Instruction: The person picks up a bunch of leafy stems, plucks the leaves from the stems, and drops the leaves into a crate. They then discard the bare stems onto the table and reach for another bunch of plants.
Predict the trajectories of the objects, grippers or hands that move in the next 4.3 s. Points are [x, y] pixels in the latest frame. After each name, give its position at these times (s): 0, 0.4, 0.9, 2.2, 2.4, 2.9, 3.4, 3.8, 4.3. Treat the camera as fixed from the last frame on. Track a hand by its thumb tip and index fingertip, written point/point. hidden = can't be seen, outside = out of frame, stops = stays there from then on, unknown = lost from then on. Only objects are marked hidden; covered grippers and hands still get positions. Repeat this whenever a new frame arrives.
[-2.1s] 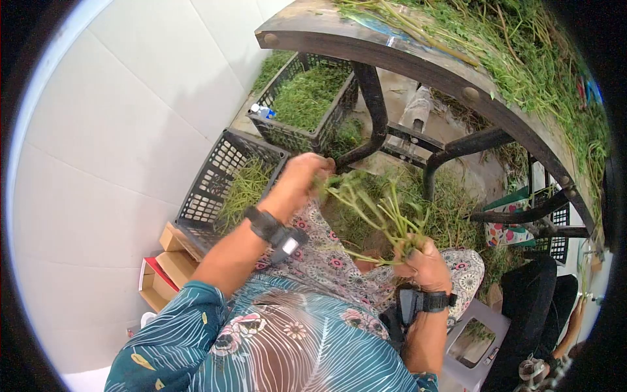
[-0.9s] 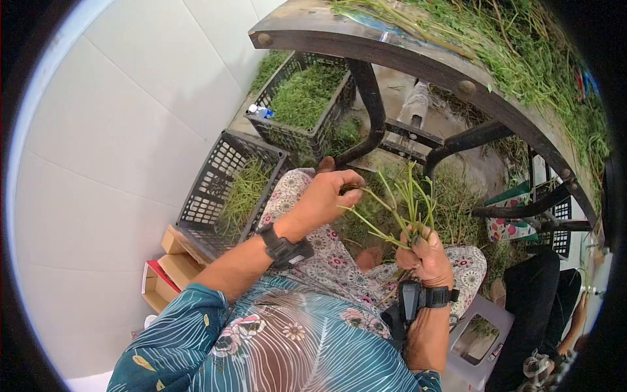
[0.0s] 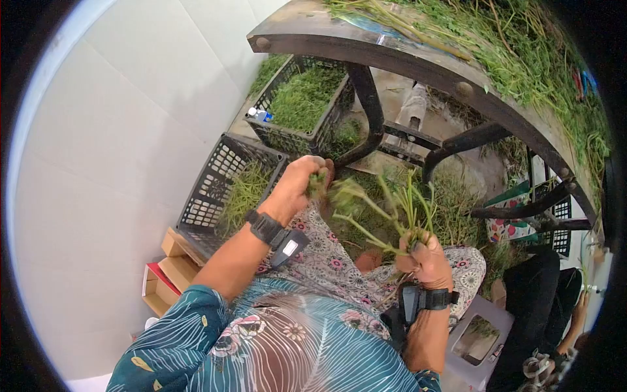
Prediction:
bunch of thin green stems: [409, 220] [409, 220] [413, 218] [422, 210] [422, 212] [424, 211] [418, 213] [412, 209] [394, 208]
handful of plucked green leaves: [316, 184] hidden hidden [294, 166] [318, 172] [328, 190] [343, 209] hidden hidden
left hand: [322, 166]/[330, 162] [355, 195]/[364, 177] [359, 201]/[364, 200] [295, 142]/[296, 145] [324, 145]/[323, 151] [338, 164]/[342, 169] [361, 187]/[362, 189] [399, 249]/[395, 242] [394, 231]/[395, 235]
right hand: [411, 246]/[404, 240] [411, 240]/[403, 245] [415, 235]/[408, 236] [431, 220]/[414, 227] [432, 223]/[416, 228] [421, 221]/[415, 214] [416, 225]/[408, 203] [410, 219]/[398, 201] [406, 223]/[401, 209]

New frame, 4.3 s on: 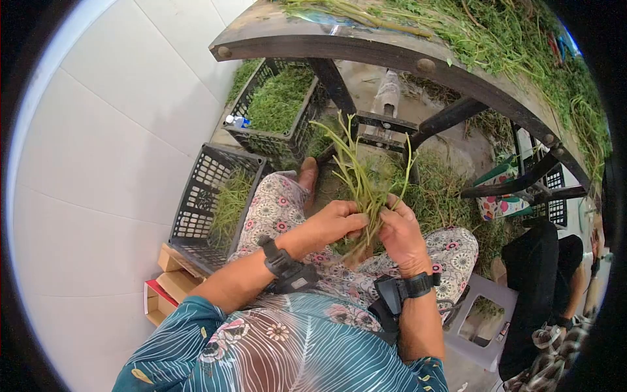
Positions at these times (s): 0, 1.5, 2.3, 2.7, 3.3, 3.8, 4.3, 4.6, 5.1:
bunch of thin green stems: [368, 196] [370, 196] [388, 200] [382, 201] [380, 203] [380, 202] [379, 203] [372, 205] [421, 198]
handful of plucked green leaves: hidden [341, 240] hidden hidden hidden hidden hidden hidden [337, 217]
left hand: [370, 220]/[373, 224] [369, 216]/[365, 232] [373, 223]/[373, 217] [371, 218]/[378, 211] [364, 218]/[363, 216] [365, 228]/[365, 226] [355, 202]/[354, 206] [359, 203]/[356, 204] [352, 195]/[351, 202]
right hand: [383, 210]/[376, 196] [374, 213]/[365, 204] [375, 207]/[373, 203] [370, 210]/[367, 204] [367, 210]/[364, 207] [369, 212]/[365, 208] [371, 210]/[365, 208] [361, 223]/[358, 214] [417, 199]/[413, 201]

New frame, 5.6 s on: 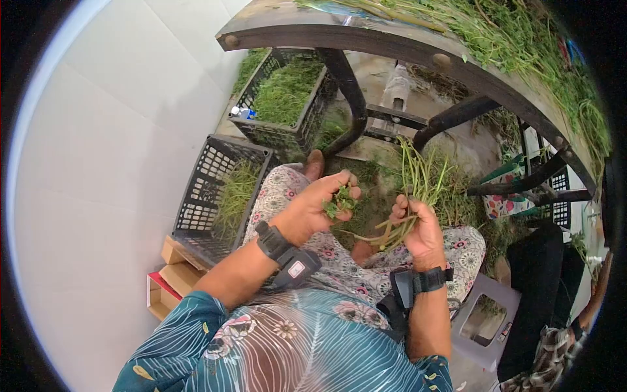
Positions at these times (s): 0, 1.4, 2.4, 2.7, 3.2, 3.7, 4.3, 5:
bunch of thin green stems: [418, 196] [414, 180] [377, 192] [383, 195] [382, 197] [383, 198] [397, 212] [407, 200]
left hand: [347, 172]/[353, 181] [396, 224]/[391, 234] [358, 231]/[346, 238] [365, 231]/[358, 226] [361, 231]/[355, 228] [363, 233]/[351, 235] [375, 259]/[354, 266] [371, 233]/[370, 220]
right hand: [411, 198]/[406, 201] [399, 186]/[396, 183] [460, 193]/[445, 190] [401, 208]/[395, 207] [408, 201]/[402, 204] [441, 191]/[433, 190] [393, 216]/[384, 204] [393, 204]/[388, 199]

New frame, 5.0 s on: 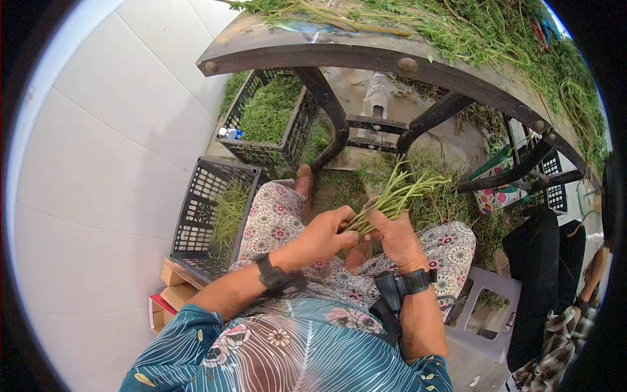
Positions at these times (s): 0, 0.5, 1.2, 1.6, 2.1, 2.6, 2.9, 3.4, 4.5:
bunch of thin green stems: [387, 204] [391, 207] [351, 176] [343, 169] [340, 165] [336, 166] [340, 166] [333, 164] [337, 168]
left hand: [355, 239]/[354, 227] [358, 244]/[364, 239] [352, 206]/[351, 208] [348, 196]/[351, 191] [347, 192]/[349, 190] [344, 191]/[344, 190] [345, 190]/[344, 195] [341, 183]/[340, 191] [348, 194]/[348, 193]
right hand: [373, 209]/[369, 205] [377, 210]/[374, 203] [351, 238]/[347, 232] [347, 243]/[346, 236] [347, 246]/[349, 247] [347, 243]/[349, 245] [347, 242]/[343, 237] [343, 244]/[341, 237] [352, 231]/[343, 229]

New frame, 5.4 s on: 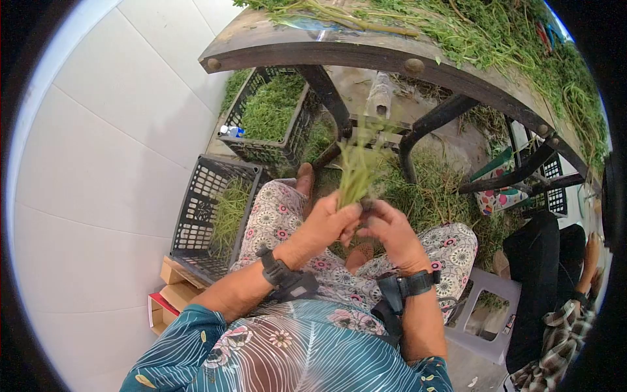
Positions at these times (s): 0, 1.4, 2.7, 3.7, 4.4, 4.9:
bunch of thin green stems: [355, 178] [426, 210] [197, 183] [174, 219] [174, 219] hidden
left hand: [358, 206]/[360, 210] [360, 224]/[365, 230] [218, 169]/[220, 170] [179, 193]/[189, 189] [342, 192]/[343, 198] [307, 170]/[311, 173]
right hand: [366, 221]/[357, 212] [435, 196]/[421, 190] [380, 201]/[374, 204] [378, 206]/[372, 207] [401, 199]/[396, 199] [487, 119]/[481, 121]

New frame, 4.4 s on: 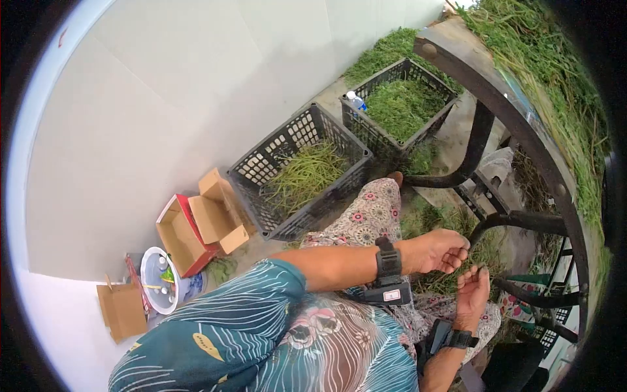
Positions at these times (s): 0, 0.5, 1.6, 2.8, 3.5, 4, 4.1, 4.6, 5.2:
bunch of thick leafy stems: [529, 103] [529, 103] [574, 107] [507, 183] [454, 221] [455, 226] [460, 231] [454, 229] [445, 215]
left hand: [466, 242]/[464, 246] [448, 203]/[449, 207] [449, 182]/[452, 187] [506, 249]/[506, 251] [450, 274]/[441, 282] [455, 270]/[454, 264] [463, 273]/[462, 268] [459, 257]/[459, 252] [459, 257]/[460, 245]
right hand: [484, 270]/[481, 266] [576, 266]/[572, 263] unknown

